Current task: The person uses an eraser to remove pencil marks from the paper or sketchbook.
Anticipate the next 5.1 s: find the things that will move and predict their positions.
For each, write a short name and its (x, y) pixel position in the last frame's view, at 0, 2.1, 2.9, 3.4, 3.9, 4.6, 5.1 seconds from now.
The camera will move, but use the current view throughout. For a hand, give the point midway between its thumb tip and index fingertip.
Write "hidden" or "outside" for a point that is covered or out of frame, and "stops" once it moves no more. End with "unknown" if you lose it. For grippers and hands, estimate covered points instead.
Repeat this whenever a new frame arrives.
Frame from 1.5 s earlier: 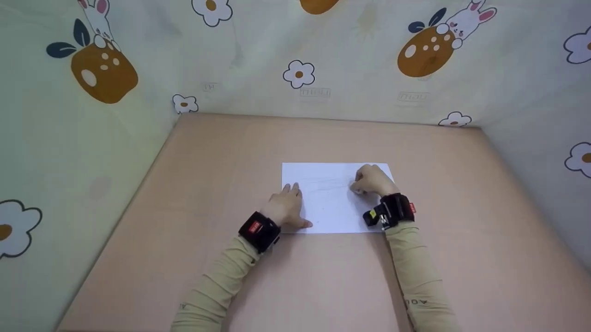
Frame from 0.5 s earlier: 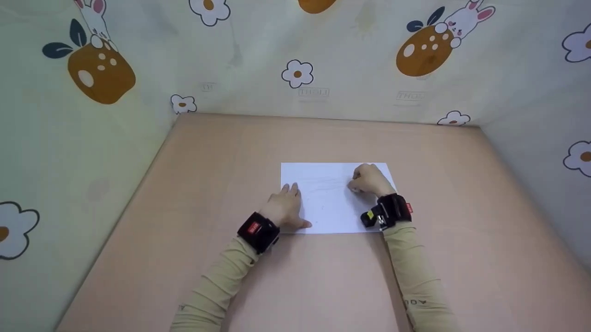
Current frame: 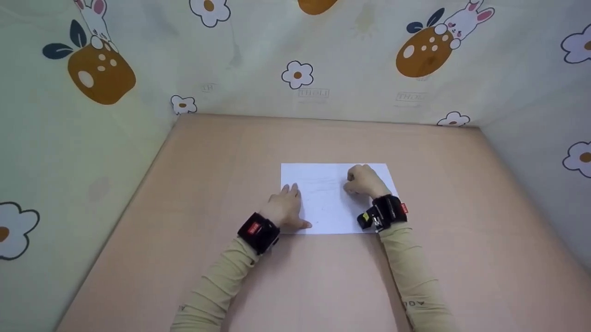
small eraser: (347, 187) (337, 187) (355, 183) (354, 188) (353, 190) (320, 191) (324, 190)
right hand: (349, 189) (340, 190) (353, 187) (354, 191) (353, 191) (321, 192) (325, 192)

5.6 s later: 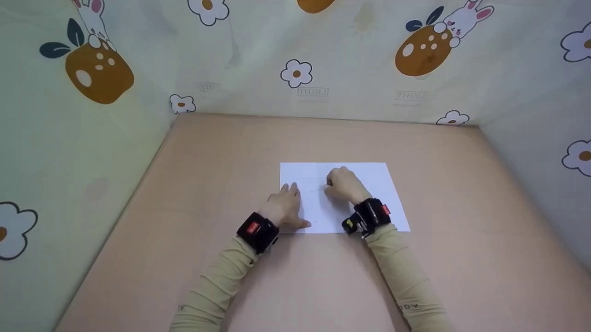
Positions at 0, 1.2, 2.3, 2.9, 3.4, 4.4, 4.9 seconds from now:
small eraser: (328, 188) (322, 188) (319, 188) (309, 191) (306, 191) (309, 187) (313, 185)
right hand: (330, 191) (321, 192) (319, 190) (307, 194) (307, 194) (308, 189) (312, 189)

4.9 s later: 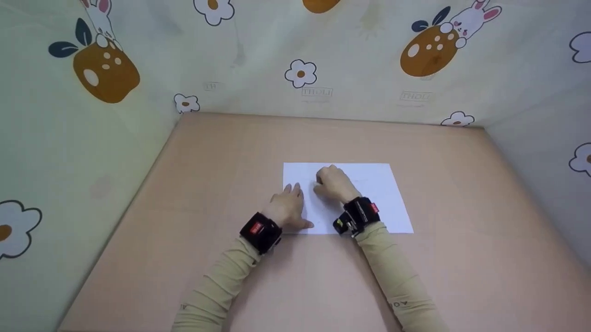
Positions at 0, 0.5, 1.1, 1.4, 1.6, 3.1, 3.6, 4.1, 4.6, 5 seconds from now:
small eraser: (317, 185) (332, 183) (323, 186) (333, 182) hidden (339, 181) (335, 184) (344, 184) (350, 182) (361, 177)
right hand: (316, 190) (331, 187) (326, 189) (330, 185) unknown

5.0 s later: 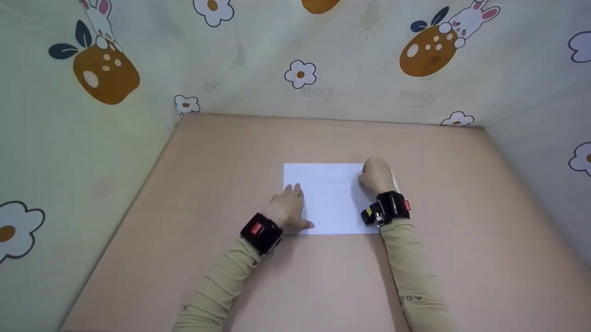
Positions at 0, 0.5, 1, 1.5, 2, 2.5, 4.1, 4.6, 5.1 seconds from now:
small eraser: (361, 177) (362, 177) (368, 176) (369, 176) (372, 176) (372, 178) (350, 176) stops
right hand: (359, 182) (362, 183) (369, 182) (368, 183) (371, 184) (372, 185) (348, 182) stops

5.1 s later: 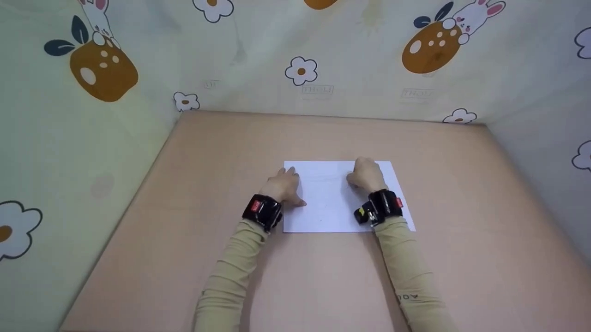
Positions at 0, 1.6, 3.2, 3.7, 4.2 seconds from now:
small eraser: (350, 176) hidden (345, 174) (333, 177) (331, 179)

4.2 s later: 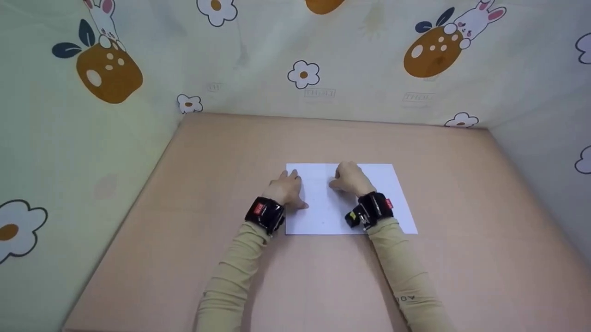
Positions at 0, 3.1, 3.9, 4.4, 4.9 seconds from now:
small eraser: (332, 182) hidden (313, 183) stops

